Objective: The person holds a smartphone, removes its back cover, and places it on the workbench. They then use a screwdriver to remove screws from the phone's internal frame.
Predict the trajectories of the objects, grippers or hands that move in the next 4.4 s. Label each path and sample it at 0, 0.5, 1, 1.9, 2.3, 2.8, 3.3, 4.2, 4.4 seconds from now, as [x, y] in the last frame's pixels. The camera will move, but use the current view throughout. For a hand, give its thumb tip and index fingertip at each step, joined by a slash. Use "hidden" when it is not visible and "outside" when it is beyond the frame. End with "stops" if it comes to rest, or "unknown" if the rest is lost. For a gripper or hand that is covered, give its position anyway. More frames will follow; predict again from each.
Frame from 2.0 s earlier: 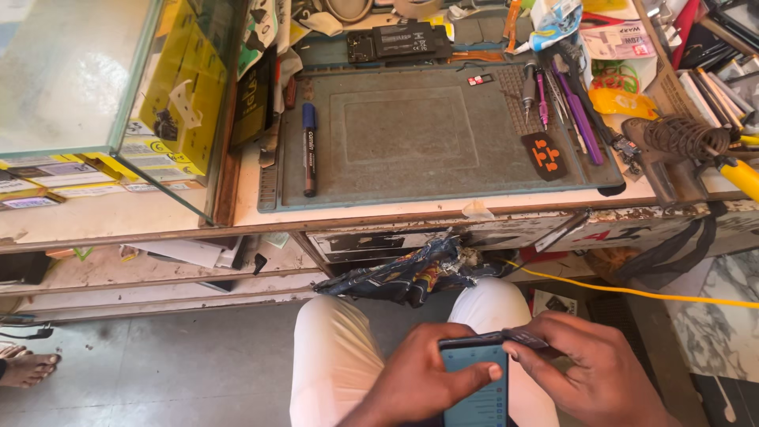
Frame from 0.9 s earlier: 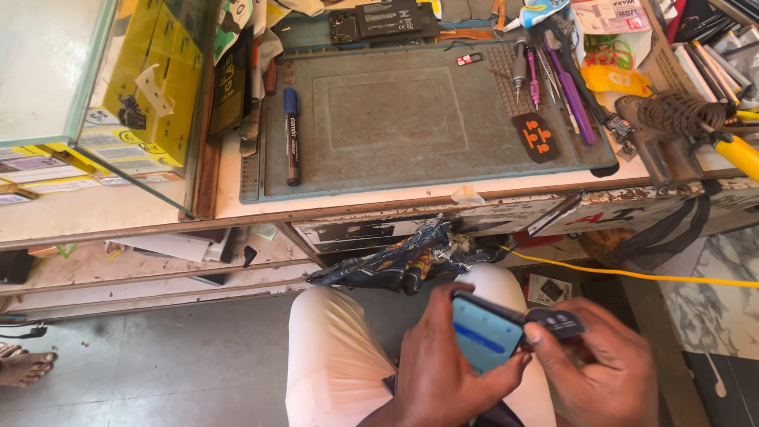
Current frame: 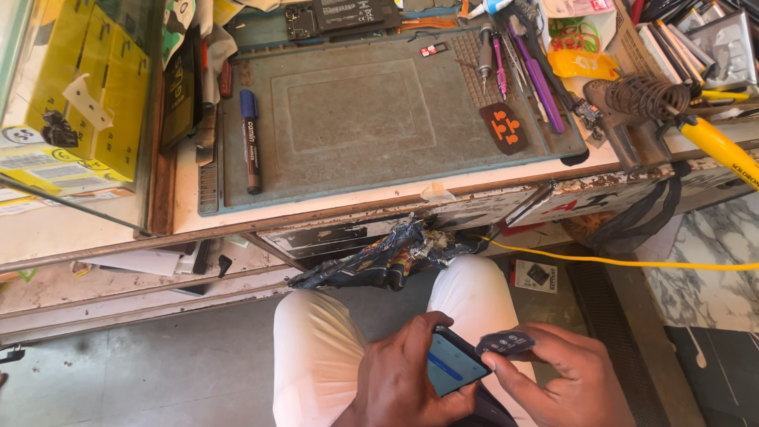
smartphone: [445, 368] [442, 379] [442, 395] [445, 399] [446, 393] [450, 406] [446, 400] [407, 361] [425, 372]
thin flat metal pry tool: [504, 344] [501, 369] [504, 392] [471, 364] [494, 368] [484, 373] [487, 369] [467, 380] [467, 374]
left hand: [470, 382]/[446, 319] [469, 397]/[446, 331] [470, 416]/[454, 355] [476, 420]/[458, 349] [479, 419]/[453, 363] [484, 426]/[459, 366] outside/[462, 361] [398, 335]/[388, 322] [424, 353]/[411, 329]
right hand: [496, 362]/[500, 340] [492, 380]/[490, 363] [506, 401]/[497, 376] [491, 378]/[476, 353] [497, 384]/[501, 365] [504, 383]/[497, 367] [503, 376]/[493, 365] [472, 397]/[480, 397] [464, 385]/[470, 385]

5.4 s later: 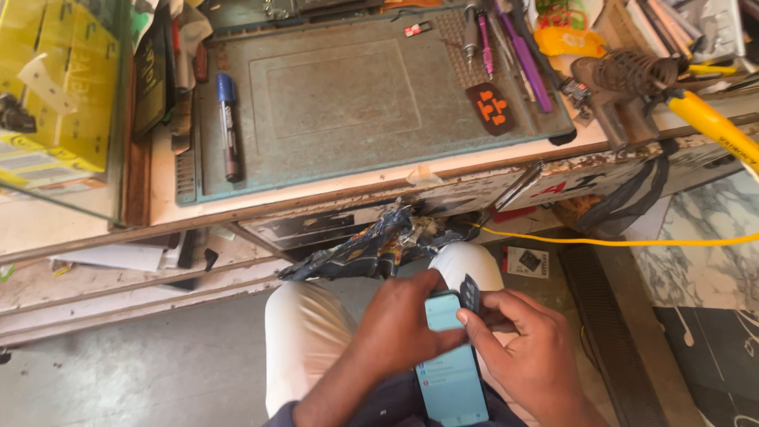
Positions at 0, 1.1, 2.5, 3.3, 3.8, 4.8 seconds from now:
smartphone: [447, 359] [453, 372] [449, 372] [461, 383] [470, 358] [493, 364]
thin flat metal pry tool: [470, 295] [479, 310] [467, 300] [478, 327] [505, 308] [489, 313]
left hand: [466, 328]/[439, 295] [479, 337]/[446, 311] [470, 349]/[435, 308] [491, 354]/[455, 325] [516, 356]/[455, 296] [523, 391]/[464, 319]
right hand: [465, 319]/[474, 310] [473, 324]/[481, 325] [458, 311]/[472, 320] [492, 328]/[473, 313] [520, 315]/[504, 301] [519, 329]/[493, 304]

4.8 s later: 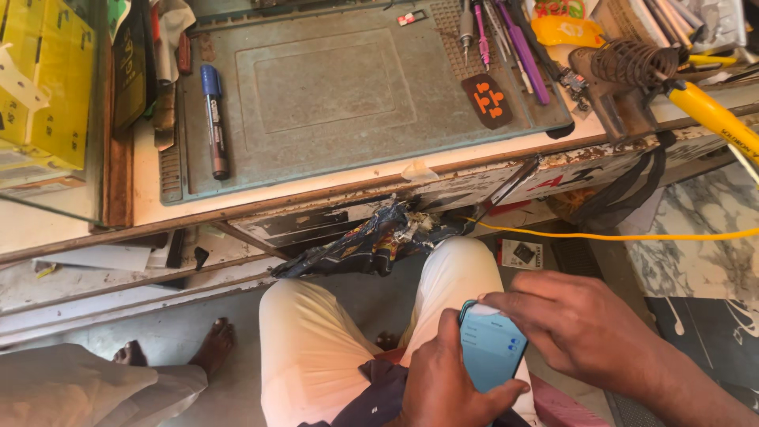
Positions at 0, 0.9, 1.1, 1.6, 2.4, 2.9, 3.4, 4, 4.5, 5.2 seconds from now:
smartphone: [490, 359] [510, 389] [506, 372] [450, 323] [404, 313] [417, 330] [384, 325] [382, 306] [402, 340] [384, 311]
teal phone back cover: hidden hidden hidden hidden [418, 309] [426, 327] [384, 325] [382, 306] [402, 340] [384, 311]
thin flat metal pry tool: [486, 310] [480, 356] [482, 336] [451, 240] [523, 62] stops
left hand: [520, 386]/[461, 315] [536, 422]/[476, 324] [535, 409]/[482, 319] [488, 333]/[435, 273] [408, 293]/[401, 246] [399, 303]/[430, 265] [351, 289]/[395, 248] [314, 289]/[368, 221] [318, 298]/[392, 259] [297, 279]/[348, 227]
right hand: [516, 324]/[490, 300] [513, 362]/[482, 336] [517, 337]/[486, 321] [457, 250]/[466, 243] [553, 81]/[580, 41] [414, 284]/[414, 262] [414, 296]/[410, 253] [396, 368]/[417, 289] [433, 347]/[440, 338] [405, 394]/[421, 278]

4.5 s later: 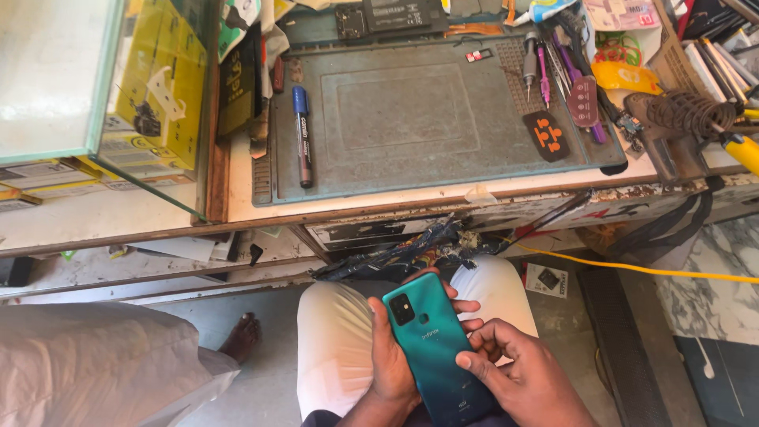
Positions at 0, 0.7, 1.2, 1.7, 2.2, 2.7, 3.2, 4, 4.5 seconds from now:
smartphone: [438, 349] [426, 319] [433, 310] [457, 313] [448, 308] [424, 342] [433, 349] [463, 348] [475, 352]
teal phone back cover: [438, 349] [426, 319] [433, 310] [457, 311] [448, 307] [426, 340] [444, 348] hidden hidden
thin flat metal pry tool: [584, 102] [584, 102] [584, 102] [584, 102] [584, 102] [584, 102] [580, 101] [513, 330] [515, 330]
left hand: [367, 300]/[435, 271] [351, 281]/[399, 237] [383, 303]/[395, 226] [469, 360]/[409, 227] [466, 352]/[400, 234] [401, 288]/[405, 289] [419, 283]/[414, 304] [458, 286]/[447, 281] [475, 305]/[471, 274]
right hand: [464, 360]/[471, 352] [439, 400]/[461, 291] [453, 385]/[460, 291] [487, 392]/[473, 303] [476, 383]/[461, 315] [475, 395]/[442, 341] [573, 106]/[604, 84] [506, 353]/[505, 340] [503, 353]/[509, 351]

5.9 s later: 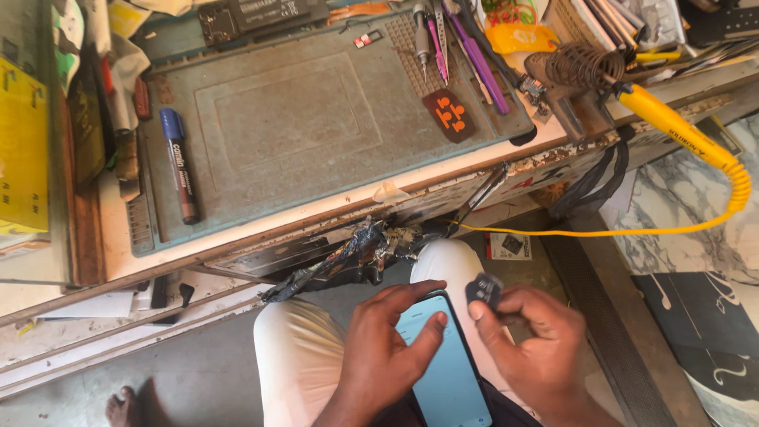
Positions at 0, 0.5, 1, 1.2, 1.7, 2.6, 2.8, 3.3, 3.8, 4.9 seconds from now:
smartphone: [442, 365] [414, 355] [399, 314] [384, 252] [333, 140] [330, 147] stops
teal phone back cover: hidden hidden hidden [374, 257] [321, 145] [315, 149] [313, 146] [320, 94] [323, 27] [288, 87]
thin flat metal pry tool: [484, 292] [528, 90] [498, 76] [498, 76] hidden hidden hidden hidden hidden hidden
left hand: [440, 319]/[438, 284] [394, 307]/[393, 285] [365, 286]/[368, 257] [335, 251]/[343, 220] [257, 178]/[273, 147] [281, 179]/[275, 152] [278, 178]/[262, 139] [242, 184]/[196, 127] [292, 184]/[275, 156] [297, 188]/[284, 171]
right hand: [476, 308]/[485, 309] [514, 89]/[537, 58] [475, 351]/[405, 334] [460, 284]/[404, 247] [368, 178]/[343, 96] [364, 177]/[331, 103] [366, 177]/[332, 102] [378, 105]/[357, 92] [377, 57]/[363, 33] [384, 43]/[377, 37]

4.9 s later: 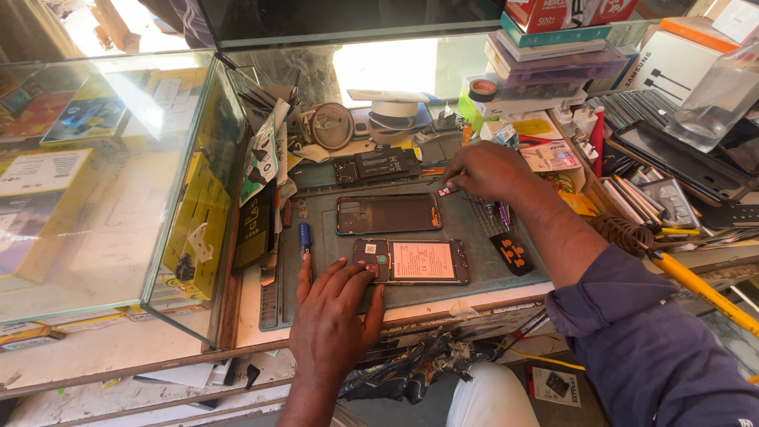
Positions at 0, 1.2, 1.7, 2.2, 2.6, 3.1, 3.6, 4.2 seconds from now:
left hand: [377, 290]/[369, 274] [377, 289]/[370, 273] [399, 303]/[357, 255] [354, 235]/[261, 162] [361, 304]/[281, 200] [350, 276]/[304, 220] [340, 265]/[312, 234] [344, 263]/[322, 239]
right hand: [453, 186]/[447, 181] [455, 195]/[450, 192] [454, 202]/[446, 186] [474, 208]/[511, 186] [461, 262]/[432, 206] [464, 188]/[463, 180] [458, 198]/[452, 190] [456, 196]/[461, 190]

